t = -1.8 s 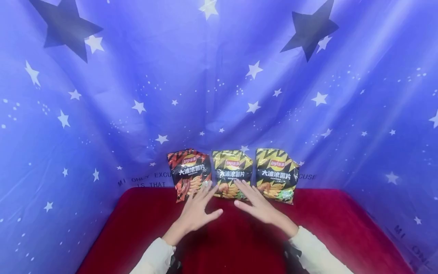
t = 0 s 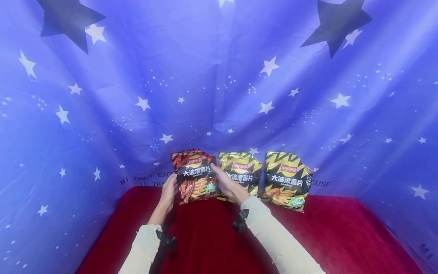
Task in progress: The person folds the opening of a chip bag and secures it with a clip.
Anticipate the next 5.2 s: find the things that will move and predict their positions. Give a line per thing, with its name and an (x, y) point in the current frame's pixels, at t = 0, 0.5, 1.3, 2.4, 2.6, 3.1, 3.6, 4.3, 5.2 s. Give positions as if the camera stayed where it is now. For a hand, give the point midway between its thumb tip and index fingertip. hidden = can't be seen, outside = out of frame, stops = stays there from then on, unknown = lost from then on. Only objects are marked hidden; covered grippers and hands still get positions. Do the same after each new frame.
red and black chip bag: (195, 177) (194, 177) (197, 174) (203, 189) (202, 192) (204, 198) (200, 197) (198, 200) (202, 206)
left hand: (180, 175) (181, 177) (183, 172) (187, 183) (185, 186) (187, 193) (185, 191) (184, 194) (206, 178)
right hand: (219, 166) (218, 168) (227, 167) (235, 182) (232, 186) (233, 191) (229, 192) (226, 197) (222, 191)

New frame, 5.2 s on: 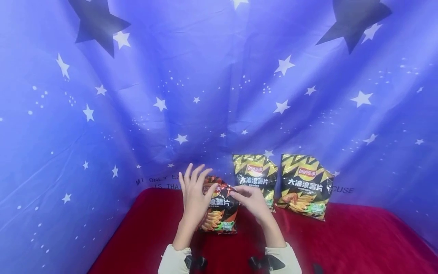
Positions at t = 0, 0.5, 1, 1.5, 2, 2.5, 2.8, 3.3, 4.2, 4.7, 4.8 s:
left hand: (220, 178) (225, 184) (225, 186) (226, 187) (224, 187) (221, 187) (218, 186) (217, 185) (213, 187) stops
right hand: (236, 193) (233, 189) (229, 190) (227, 192) (226, 191) (229, 193) (228, 193) (230, 192) (235, 198) stops

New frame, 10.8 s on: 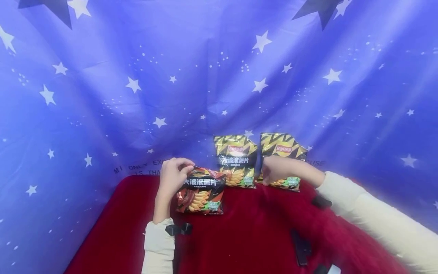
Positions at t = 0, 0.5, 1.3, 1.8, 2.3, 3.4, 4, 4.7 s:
black bag clip: (300, 247) (300, 247) (300, 247) (293, 237) (291, 237) (243, 174) (227, 165) (217, 163)
right hand: (271, 186) (304, 225) (309, 242) (299, 232) (298, 235) (251, 169) (236, 159) (225, 157)

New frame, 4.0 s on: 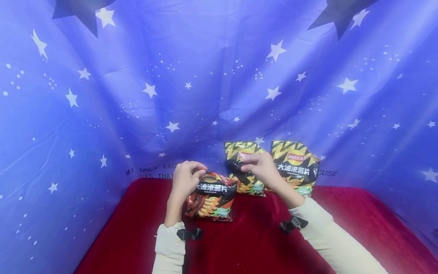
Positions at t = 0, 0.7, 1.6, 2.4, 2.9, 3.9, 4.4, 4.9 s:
black bag clip: (238, 170) (228, 168) (222, 174) (221, 175) (222, 175) (221, 173) (220, 173) (222, 170)
left hand: (211, 171) (211, 171) (211, 170) (211, 170) (211, 169) (213, 168) (210, 162) (193, 170)
right hand: (247, 165) (237, 162) (228, 170) (227, 171) (227, 172) (235, 180) stops

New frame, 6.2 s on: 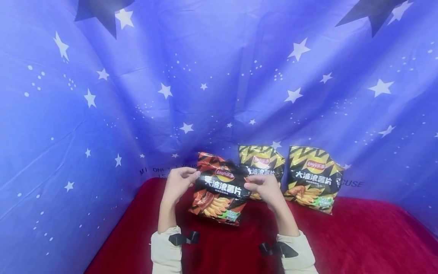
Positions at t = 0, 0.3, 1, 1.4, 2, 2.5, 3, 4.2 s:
red and black chip bag: (220, 190) (209, 186) (187, 188) (173, 198) (168, 207) (168, 209) (171, 211) (173, 215)
black bag clip: (237, 170) (228, 166) (203, 164) (192, 172) (187, 184) (187, 186) (187, 189) (192, 196)
left hand: (204, 173) (194, 169) (170, 168) (157, 176) (153, 187) (154, 190) (159, 195) (158, 192)
right hand: (251, 183) (242, 180) (219, 178) (205, 186) (198, 195) (197, 196) (199, 198) (203, 197)

